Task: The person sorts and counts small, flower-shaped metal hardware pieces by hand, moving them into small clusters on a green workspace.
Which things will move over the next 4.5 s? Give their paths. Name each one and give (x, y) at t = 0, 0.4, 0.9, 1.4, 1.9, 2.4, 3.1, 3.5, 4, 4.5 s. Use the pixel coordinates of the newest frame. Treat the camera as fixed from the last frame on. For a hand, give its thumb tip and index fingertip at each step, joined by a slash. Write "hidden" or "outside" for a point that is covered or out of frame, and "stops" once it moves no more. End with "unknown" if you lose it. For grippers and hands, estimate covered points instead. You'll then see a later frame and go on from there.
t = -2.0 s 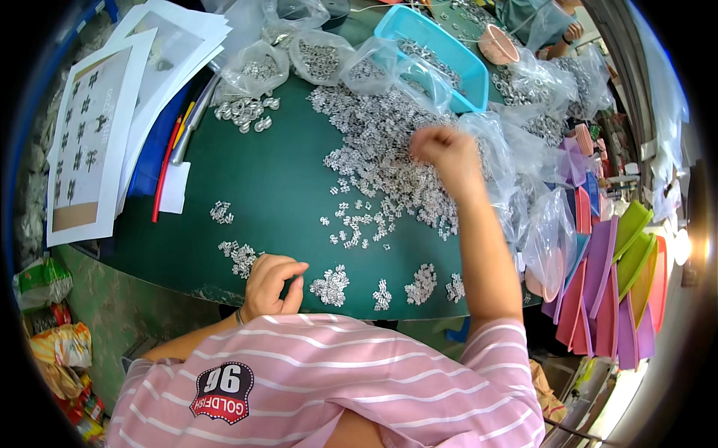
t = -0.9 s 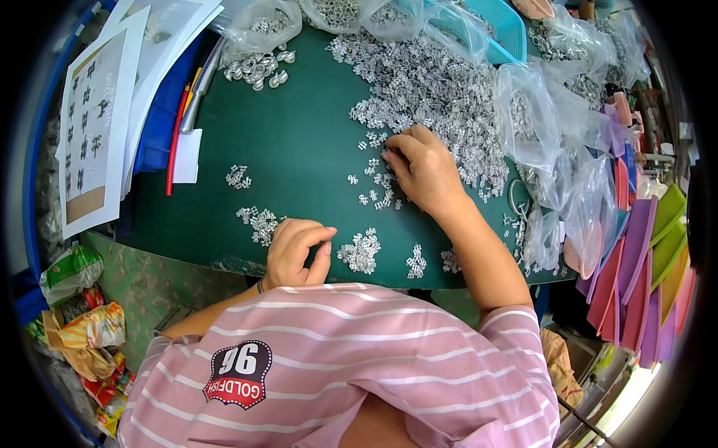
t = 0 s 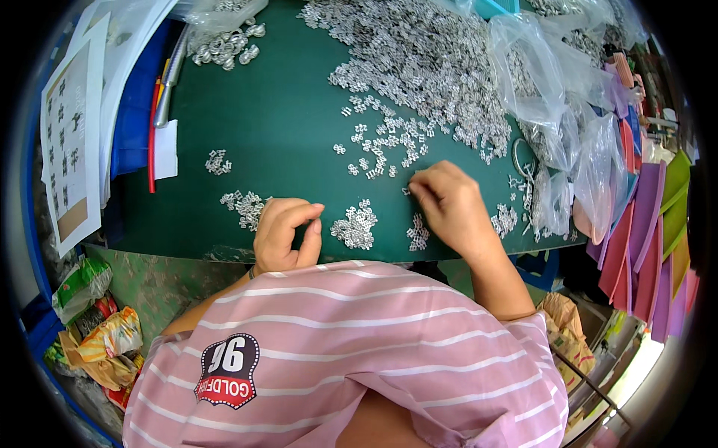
small silver metal piece: (406, 192) (405, 190) (418, 172) (418, 172) hidden hidden hidden hidden hidden hidden
right hand: (421, 185)/(421, 180) (416, 196)/(416, 189) (437, 183)/(432, 173) (455, 181)/(447, 169) (420, 174)/(422, 168) (412, 153)/(406, 144) (396, 135)/(404, 136) (401, 142)/(398, 146) (440, 143)/(435, 149) (404, 141)/(400, 142)

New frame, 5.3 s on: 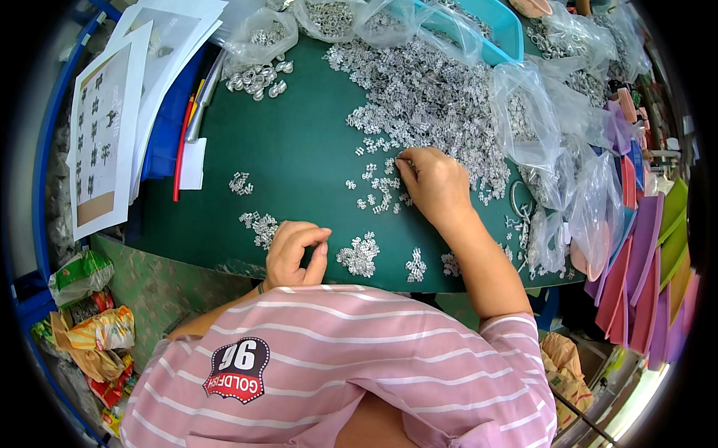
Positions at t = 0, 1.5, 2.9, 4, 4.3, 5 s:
right hand: (403, 161)/(406, 159) outside (455, 201)/(458, 196) (460, 205)/(459, 201) (447, 217)/(445, 210) (417, 194)/(419, 186)

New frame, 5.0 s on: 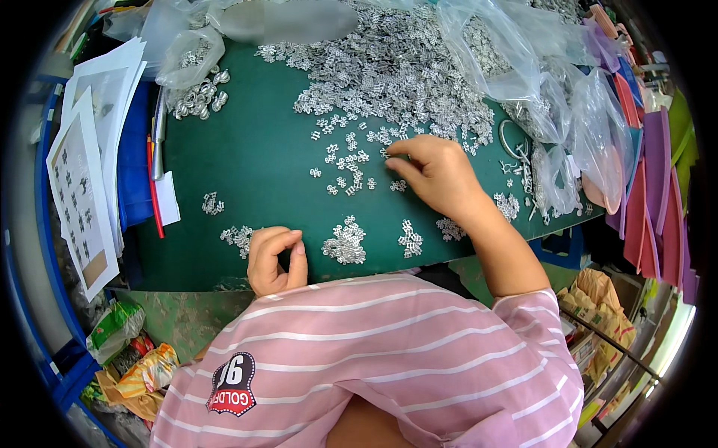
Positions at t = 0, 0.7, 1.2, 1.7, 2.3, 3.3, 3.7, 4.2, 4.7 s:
right hand: (392, 162)/(392, 153) (419, 132)/(411, 140) (411, 136)/(405, 139) (403, 128)/(397, 133) (403, 137)/(396, 141) (372, 161)/(370, 155) (371, 168)/(370, 164) (385, 169)/(386, 162) (404, 158)/(399, 149)

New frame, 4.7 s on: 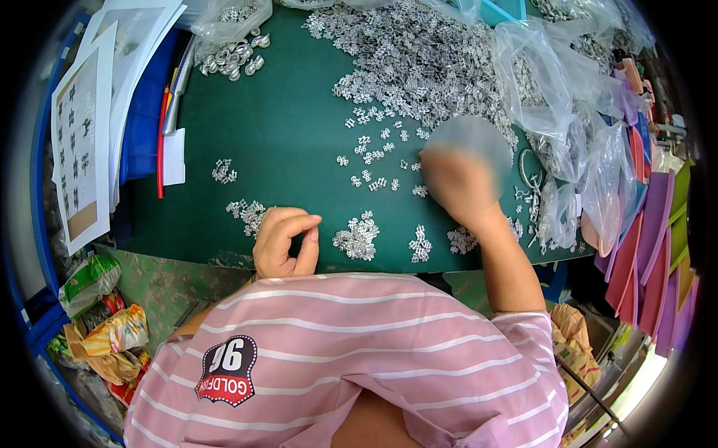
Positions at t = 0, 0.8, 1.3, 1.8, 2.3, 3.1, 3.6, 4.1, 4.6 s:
left hand: (312, 227)/(314, 219) (315, 227)/(317, 217) (313, 226)/(317, 220) (314, 227)/(317, 221) (316, 227)/(318, 220) (315, 229)/(316, 219) (313, 228)/(317, 220) (337, 239)/(320, 218) (232, 201)/(227, 196)
right hand: (429, 164)/(425, 154) (375, 146)/(370, 136) (398, 140)/(392, 132) (383, 129)/(375, 118) (386, 108)/(387, 111) (408, 141)/(391, 116) (452, 158)/(446, 150) (352, 192)/(353, 190) (556, 220)/(545, 209)

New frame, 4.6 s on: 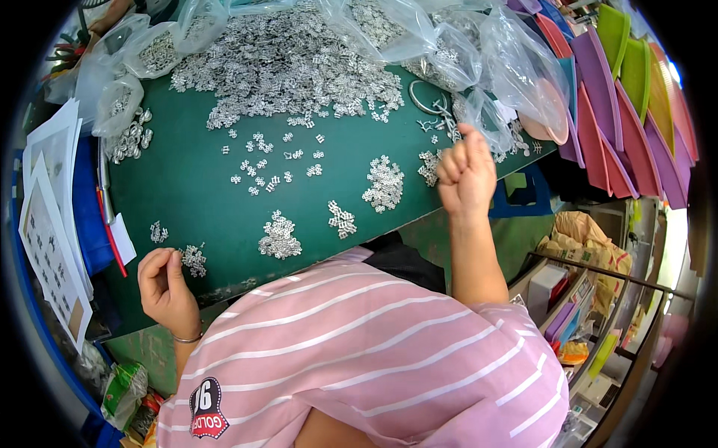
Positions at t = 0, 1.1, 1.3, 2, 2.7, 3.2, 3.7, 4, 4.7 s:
small flower-shaped metal piece: hidden hidden hidden hidden hidden (349, 193) (348, 202) (347, 212) hidden
left hand: (174, 256)/(168, 253) (184, 266)/(179, 261) (185, 266)/(179, 261) (181, 267)/(178, 262) (225, 255)/(225, 250) (234, 256)/(233, 250) stops
right hand: (477, 131)/(460, 126) (315, 173)/(308, 167) (298, 174)/(292, 170) (288, 178)/(282, 177) (335, 182)/(327, 176) (349, 199)/(357, 171) (351, 206)/(361, 178) (354, 211)/(360, 193) (336, 140)/(328, 134)

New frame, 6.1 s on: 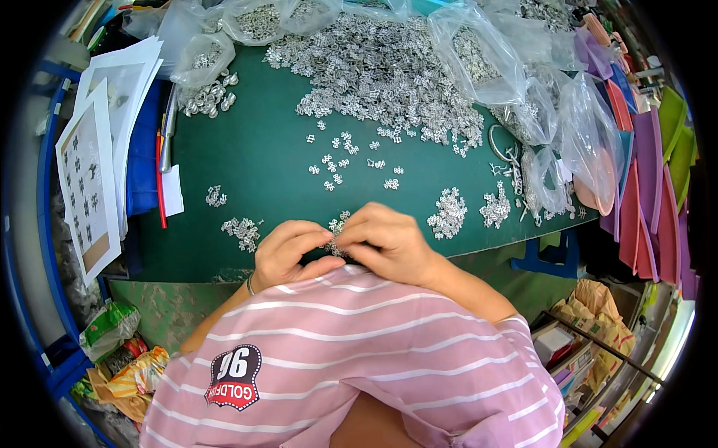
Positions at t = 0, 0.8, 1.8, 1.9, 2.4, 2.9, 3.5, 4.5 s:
left hand: (341, 259)/(328, 237) (233, 231)/(231, 221) (277, 235)/(276, 226) stops
right hand: (346, 246)/(341, 241) (404, 188)/(405, 179) (410, 164)/(406, 161) (421, 170)/(419, 166) (396, 194)/(395, 184) (368, 220)/(367, 214) (354, 225)/(347, 222) (342, 189)/(332, 179)

